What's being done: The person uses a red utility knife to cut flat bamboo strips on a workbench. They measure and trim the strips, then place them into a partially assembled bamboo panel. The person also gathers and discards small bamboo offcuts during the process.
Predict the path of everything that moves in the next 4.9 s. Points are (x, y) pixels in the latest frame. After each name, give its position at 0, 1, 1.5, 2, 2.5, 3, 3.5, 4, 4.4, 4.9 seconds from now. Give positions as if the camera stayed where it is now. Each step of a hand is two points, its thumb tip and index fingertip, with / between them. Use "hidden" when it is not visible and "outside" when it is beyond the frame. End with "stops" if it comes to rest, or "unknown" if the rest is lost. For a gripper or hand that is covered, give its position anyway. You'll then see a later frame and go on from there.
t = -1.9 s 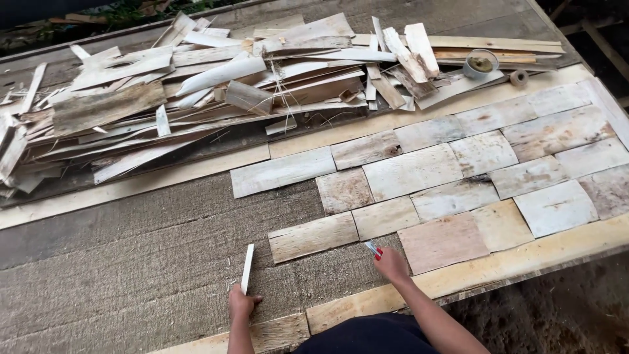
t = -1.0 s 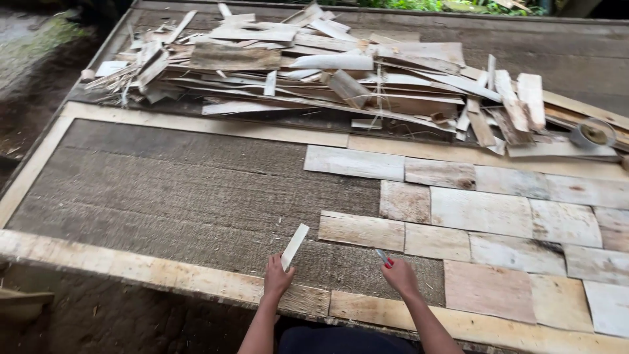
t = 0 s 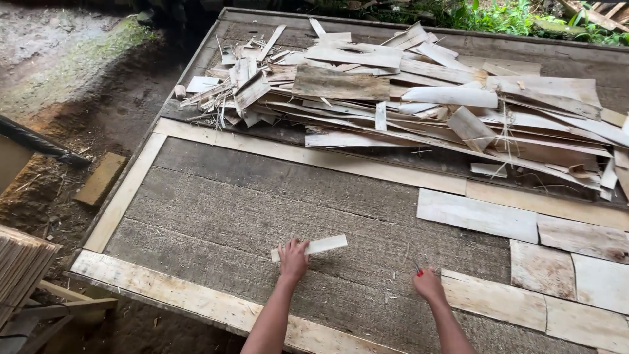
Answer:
red utility knife: (419, 272) (281, 109) (271, 99) (311, 121) (379, 244) (396, 302) (406, 310) (406, 308) (421, 307) (407, 302)
long narrow pale bamboo strip: (310, 248) (273, 215) (271, 216) (271, 217) (278, 231) stops
short wide bamboo piece: (253, 91) (253, 91) (249, 88) (287, 120) (350, 234) (369, 289) (375, 290) (383, 286) (380, 283) (372, 281)
left hand: (308, 254)/(310, 241) (267, 217)/(258, 204) (267, 216)/(256, 201) (267, 217)/(261, 206) (284, 232)/(279, 221) (371, 280)/(378, 272) (354, 267)/(358, 260) (390, 314)/(384, 277) (363, 283)/(368, 264) (364, 279)/(361, 264)
right hand: (414, 277)/(413, 285) (266, 99)/(265, 99) (261, 92)/(260, 85) (299, 111)/(300, 107) (368, 229)/(377, 223) (381, 285)/(388, 282) (392, 292)/(397, 287) (391, 286)/(397, 284) (403, 283)/(409, 280) (388, 279)/(397, 277)

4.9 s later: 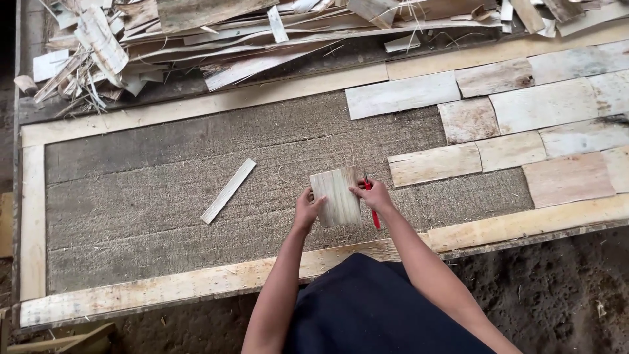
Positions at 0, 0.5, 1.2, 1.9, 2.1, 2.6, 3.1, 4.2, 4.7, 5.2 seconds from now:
red utility knife: (371, 201) (357, 186) (334, 171) (319, 159) (319, 159) (319, 157) (320, 157) (328, 174) (340, 200) (346, 169)
short wide bamboo piece: (335, 197) (323, 175) (313, 174) stops
left hand: (327, 198)/(319, 186) (316, 181)/(302, 173) (319, 186)/(313, 164) (318, 186)/(312, 163) (318, 187)/(312, 163) (320, 187)/(313, 164) (320, 187)/(313, 164) (317, 185)/(312, 161) (318, 185)/(312, 162) (298, 186)/(292, 172)
right hand: (348, 189)/(355, 183) (351, 183)/(351, 178) (325, 176)/(330, 173) (313, 173)/(321, 167) (311, 179)/(320, 169) (314, 171)/(321, 168) (317, 169)/(323, 166) (325, 189)/(332, 185) (337, 213)/(343, 210) (336, 185)/(346, 183)

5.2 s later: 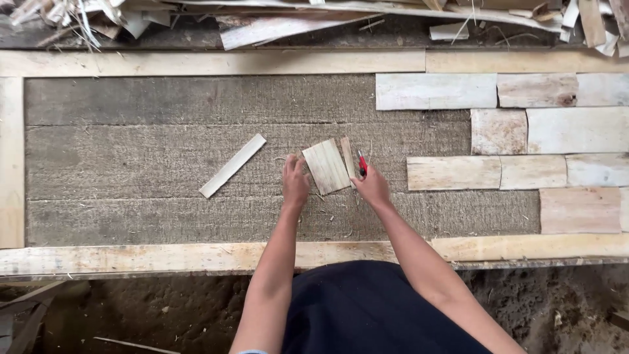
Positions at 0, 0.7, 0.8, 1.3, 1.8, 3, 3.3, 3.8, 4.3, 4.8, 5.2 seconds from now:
red utility knife: (363, 166) (348, 154) (342, 125) (369, 153) (373, 190) (421, 203) (417, 198) (378, 191) (379, 212) (414, 213) (431, 208)
short wide bamboo piece: (326, 166) (326, 171) (324, 170) (318, 154) (334, 172) (377, 186) (354, 179) (347, 177) (347, 176) (367, 174) (379, 175)
thin brownish bamboo offcut: (348, 160) (328, 166) (314, 137) (296, 72) outside stops
left hand: (309, 176)/(305, 160) (305, 164)/(304, 158) (308, 163)/(301, 159) (301, 168)/(292, 162) (311, 179)/(304, 172) (355, 192)/(348, 188) (336, 190)/(331, 186) (357, 194)/(356, 170) (357, 195)/(356, 171) (375, 195)/(372, 162) (387, 198)/(385, 163)
right hand: (350, 182)/(359, 181) (348, 167)/(355, 170) (340, 138)/(338, 136) (354, 157)/(357, 153) (358, 196)/(364, 193) (406, 204)/(409, 201) (402, 198)/(404, 198) (373, 200)/(376, 200) (374, 221)/(379, 221) (404, 212)/(407, 218) (421, 206)/(423, 212)

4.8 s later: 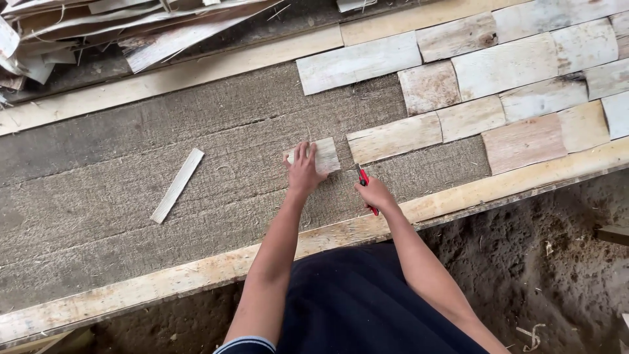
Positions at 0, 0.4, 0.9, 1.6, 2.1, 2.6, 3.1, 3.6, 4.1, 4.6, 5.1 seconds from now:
red utility knife: (366, 185) (382, 176) (385, 170) (377, 138) (373, 134) (357, 152) (368, 157) (369, 157) (370, 159) (373, 157) (379, 153)
short wide bamboo piece: (313, 158) (326, 156) (326, 154) (325, 155) (315, 156) (309, 152) (321, 156) (303, 166) (282, 161) (267, 146) (270, 154)
left hand: (326, 177)/(315, 146) (339, 176)/(329, 143) (342, 173)/(329, 140) (331, 177)/(313, 142) (315, 179)/(295, 147) (316, 165)/(306, 161) (321, 172)/(316, 169) (313, 185)/(298, 180) (293, 177)/(284, 178) (280, 161)/(262, 157) (254, 173)/(257, 172)
right hand: (356, 186)/(361, 192) (371, 177)/(375, 182) (375, 172)/(380, 177) (377, 163)/(372, 133) (365, 154)/(365, 128) (351, 164)/(350, 159) (362, 168)/(360, 164) (362, 169)/(360, 165) (364, 169)/(362, 166) (367, 169)/(365, 166) (372, 160)/(373, 162)

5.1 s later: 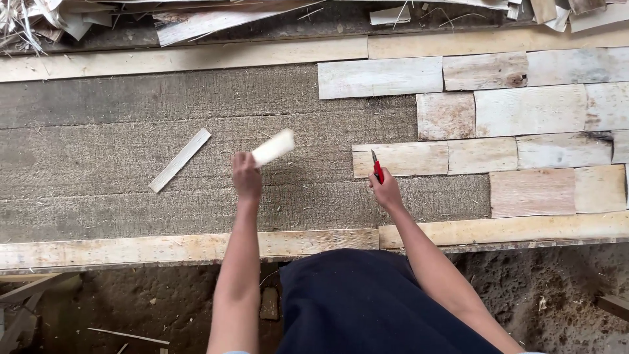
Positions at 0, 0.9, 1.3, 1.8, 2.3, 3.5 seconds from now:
red utility knife: (377, 170) (345, 190) (367, 180) (381, 160) stops
short wide bamboo piece: (271, 148) (293, 172) (293, 169) (305, 166) (321, 164) (325, 162)
left hand: (251, 164)/(254, 163) (313, 166)/(313, 165) (296, 193)/(290, 152) (304, 187)/(299, 151) (319, 185)/(316, 149) (322, 180)/(322, 145)
right hand: (369, 175)/(369, 177) (338, 197)/(339, 189) (360, 189)/(361, 187) (376, 182)/(379, 151) (383, 182)/(377, 147) (388, 177)/(381, 147)

